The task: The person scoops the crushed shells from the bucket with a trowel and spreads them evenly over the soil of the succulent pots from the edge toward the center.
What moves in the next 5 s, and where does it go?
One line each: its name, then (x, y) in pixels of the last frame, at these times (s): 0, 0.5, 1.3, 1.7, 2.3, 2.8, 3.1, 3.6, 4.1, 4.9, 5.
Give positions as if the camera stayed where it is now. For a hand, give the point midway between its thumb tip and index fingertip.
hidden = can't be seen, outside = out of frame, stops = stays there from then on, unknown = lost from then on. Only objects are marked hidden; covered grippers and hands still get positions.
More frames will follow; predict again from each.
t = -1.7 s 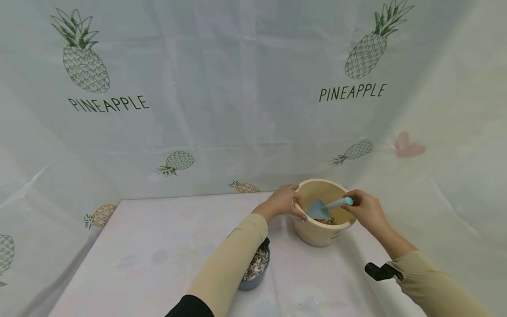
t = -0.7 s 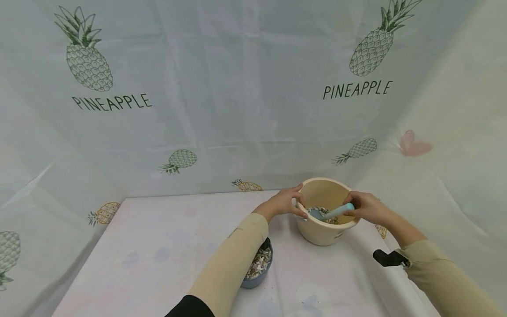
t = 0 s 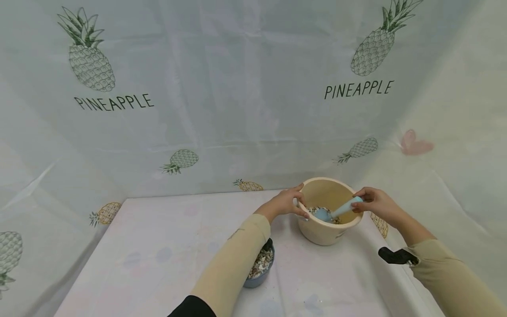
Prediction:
light blue trowel: (334, 213) (337, 212) (342, 207) (342, 203) (327, 210) (302, 223) (292, 229) (286, 233) (283, 233) (275, 233) (273, 233)
blue pot with succulent: (257, 265) (257, 265) (257, 265) (257, 265) (257, 265) (257, 265) (246, 263) (247, 262) (247, 260) (242, 259) (241, 259)
left hand: (310, 216) (311, 216) (309, 208) (297, 210) (262, 228) (241, 245) (237, 254) (241, 255) (239, 254) (232, 254) (229, 255)
right hand: (357, 204) (367, 200) (375, 199) (380, 197) (363, 202) (334, 212) (323, 216) (316, 219) (313, 218) (304, 218) (302, 218)

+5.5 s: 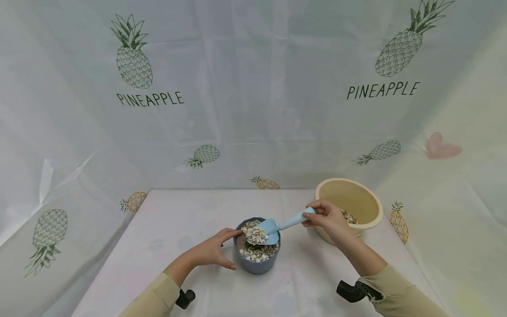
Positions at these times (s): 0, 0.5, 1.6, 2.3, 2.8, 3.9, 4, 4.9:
light blue trowel: (279, 226) (271, 223) (263, 233) (260, 225) (263, 221) (265, 222) (265, 222) (310, 209)
right hand: (307, 214) (296, 213) (283, 221) (277, 209) (281, 209) (286, 212) (287, 213) (340, 203)

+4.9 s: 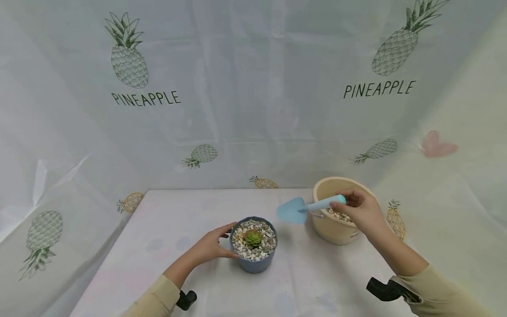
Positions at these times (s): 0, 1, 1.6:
light blue trowel: (308, 208) (363, 207) (357, 214)
left hand: (238, 242) (224, 236) (216, 237)
right hand: (338, 201) (393, 201) (377, 207)

